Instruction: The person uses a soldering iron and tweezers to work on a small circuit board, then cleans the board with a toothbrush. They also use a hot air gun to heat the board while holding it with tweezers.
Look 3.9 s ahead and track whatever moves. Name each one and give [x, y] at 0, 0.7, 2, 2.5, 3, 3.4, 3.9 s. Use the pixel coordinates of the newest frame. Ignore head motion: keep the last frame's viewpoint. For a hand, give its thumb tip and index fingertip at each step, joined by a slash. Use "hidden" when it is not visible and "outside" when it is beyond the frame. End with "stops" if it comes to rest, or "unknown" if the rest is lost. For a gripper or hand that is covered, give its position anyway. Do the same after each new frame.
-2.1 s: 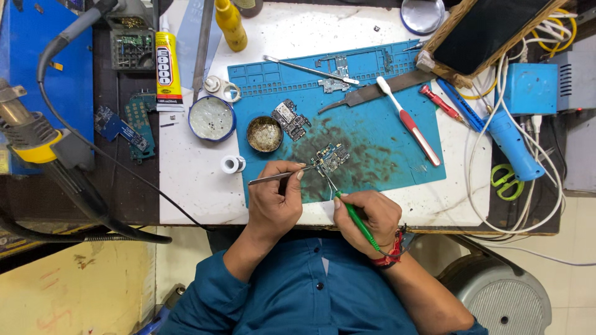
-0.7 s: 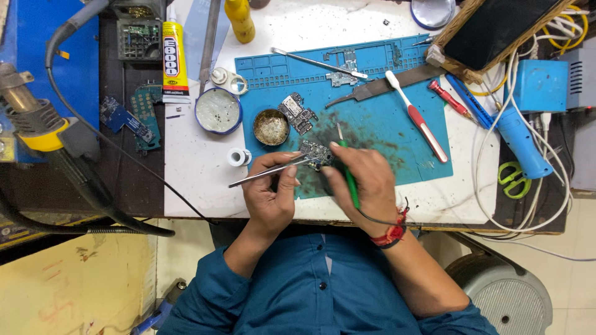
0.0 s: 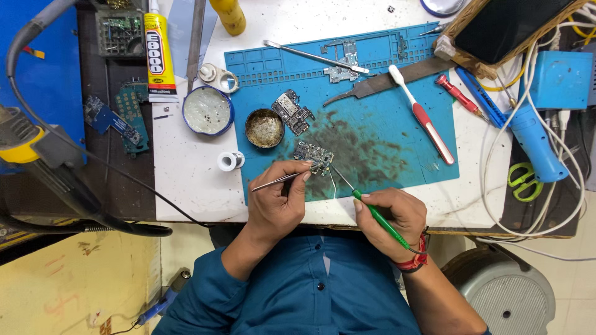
green soldering iron: [374, 213] [371, 212] [370, 212] [370, 212] [371, 213] [377, 211] [369, 191]
metal tweezers: [282, 180] [282, 179] [282, 179] [283, 179] [282, 179] [280, 180] [267, 180]
left hand: [308, 171]/[305, 165] [307, 171]/[305, 166] [307, 171]/[305, 167] [307, 173]/[306, 165] [306, 172]/[305, 165] [306, 172]/[304, 166] [295, 173]/[288, 163]
right hand: [359, 201]/[365, 199] [357, 203]/[362, 198] [358, 201]/[362, 197] [357, 201]/[361, 198] [357, 203]/[362, 200] [363, 200]/[369, 196] [340, 193]/[354, 169]

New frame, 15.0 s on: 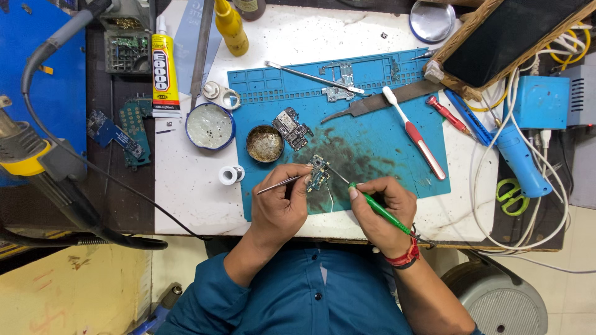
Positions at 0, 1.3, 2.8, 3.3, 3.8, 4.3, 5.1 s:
green soldering iron: [373, 203] [374, 204] [371, 204] [371, 202] [370, 203] [373, 204] [573, 244]
metal tweezers: [283, 182] [283, 182] [282, 182] [282, 182] [282, 182] [282, 179] [271, 187]
small circuit board with white wire: [318, 172] [317, 173] [316, 172] [316, 172] [316, 173] [316, 172] [322, 191]
left hand: [307, 175]/[306, 169] [305, 174]/[305, 167] [305, 173]/[304, 168] [305, 174]/[305, 167] [305, 173]/[305, 168] [306, 173]/[306, 166] [301, 187]/[301, 177]
right hand: [354, 190]/[359, 188] [354, 190]/[360, 189] [351, 191]/[356, 188] [352, 188]/[357, 186] [351, 189]/[357, 188] [353, 188]/[359, 187] [526, 197]/[540, 197]

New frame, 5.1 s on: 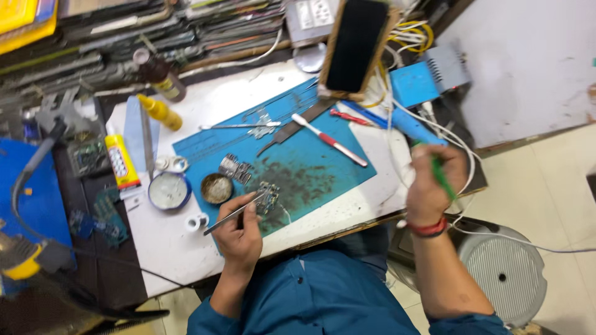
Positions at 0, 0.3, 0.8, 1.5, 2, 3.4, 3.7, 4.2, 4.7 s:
green soldering iron: [438, 170] [508, 110] [486, 78] [431, 84] stops
metal tweezers: [233, 214] [239, 222] [238, 208] [246, 123] stops
small circuit board with white wire: [266, 197] [266, 197] [266, 197] [251, 193] [253, 193] [261, 192] [264, 194] [261, 194] [258, 195]
red and white toothbrush: [329, 140] [329, 140] [329, 140] [309, 178] [297, 187] [324, 191] [321, 182] [293, 191] [297, 179]
left hand: [252, 203]/[250, 195] [260, 211]/[258, 205] [250, 202]/[251, 206] [257, 207]/[236, 189] [258, 206]/[242, 188] [260, 209]/[253, 185] [266, 207]/[254, 175] [265, 208]/[245, 173] [263, 207]/[239, 172]
right hand: [419, 153]/[428, 150] [495, 100]/[496, 94] [496, 82]/[485, 84] [299, 180]/[294, 164] [281, 193]/[276, 186] [313, 198]/[307, 191] [307, 190]/[299, 185] [285, 197]/[272, 196] [287, 188]/[276, 185]

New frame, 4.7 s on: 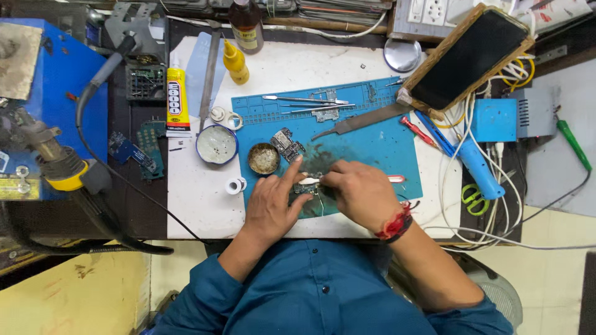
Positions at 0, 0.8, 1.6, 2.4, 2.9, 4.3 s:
red and white toothbrush: [352, 180] [381, 192] [364, 188] [356, 187] [380, 191] [363, 189]
right hand: [342, 187]/[331, 181] [366, 190]/[360, 181] [337, 191]/[326, 186] [336, 189]/[325, 185] [358, 187]/[353, 179] [323, 184]/[331, 182]

